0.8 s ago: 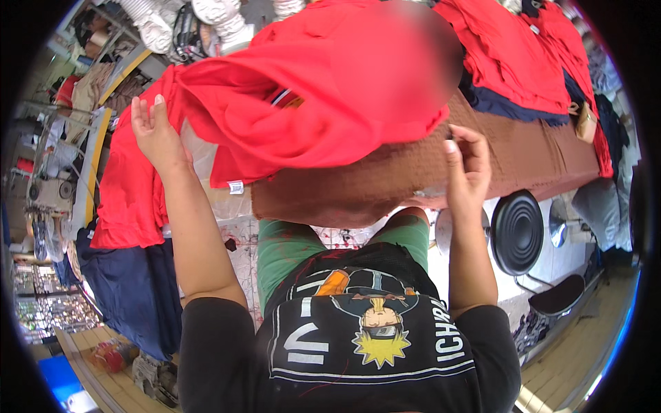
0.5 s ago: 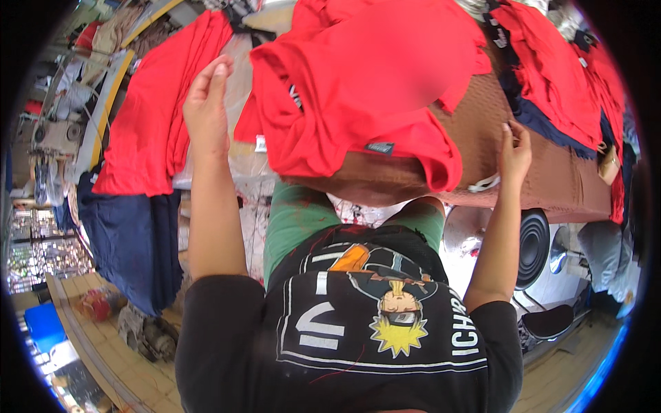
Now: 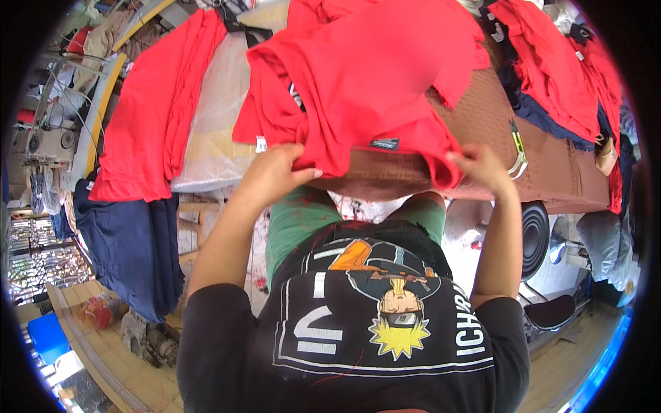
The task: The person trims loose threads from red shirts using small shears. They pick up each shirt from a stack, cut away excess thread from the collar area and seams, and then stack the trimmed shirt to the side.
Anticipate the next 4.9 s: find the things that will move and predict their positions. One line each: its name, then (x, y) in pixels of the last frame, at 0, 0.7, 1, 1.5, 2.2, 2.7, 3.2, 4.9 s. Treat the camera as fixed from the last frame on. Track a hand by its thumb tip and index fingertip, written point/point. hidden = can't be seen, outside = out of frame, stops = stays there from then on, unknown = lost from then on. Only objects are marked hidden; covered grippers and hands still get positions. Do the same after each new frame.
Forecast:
red shirt: (351, 93) (345, 21) (359, 47) (235, 21) (138, 113) (155, 96) stops
red shirt: hidden hidden hidden hidden (386, 28) (386, 28) (408, 25) (502, 4)
small yellow thread shears: (517, 152) (517, 152) (517, 152) (517, 152) (517, 152) (517, 152) (510, 129) hidden
left hand: (307, 170)/(299, 160) (183, 49)/(242, 46) (273, 72)/(282, 69) unknown
right hand: (448, 155)/(457, 163) (518, 36)/(492, 37) (406, 81)/(416, 104) unknown

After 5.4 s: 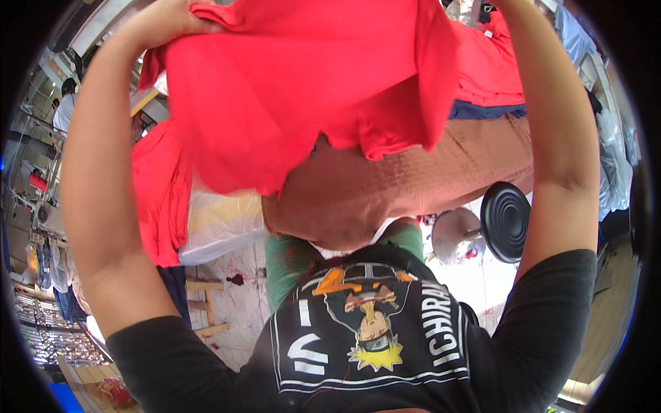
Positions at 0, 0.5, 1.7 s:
red shirt: (310, 77) (363, 86) (325, 165)
left hand: outside (198, 125)/(204, 98) (267, 146)/(268, 145)
right hand: outside (520, 59)/(493, 36) (427, 162)/(423, 152)

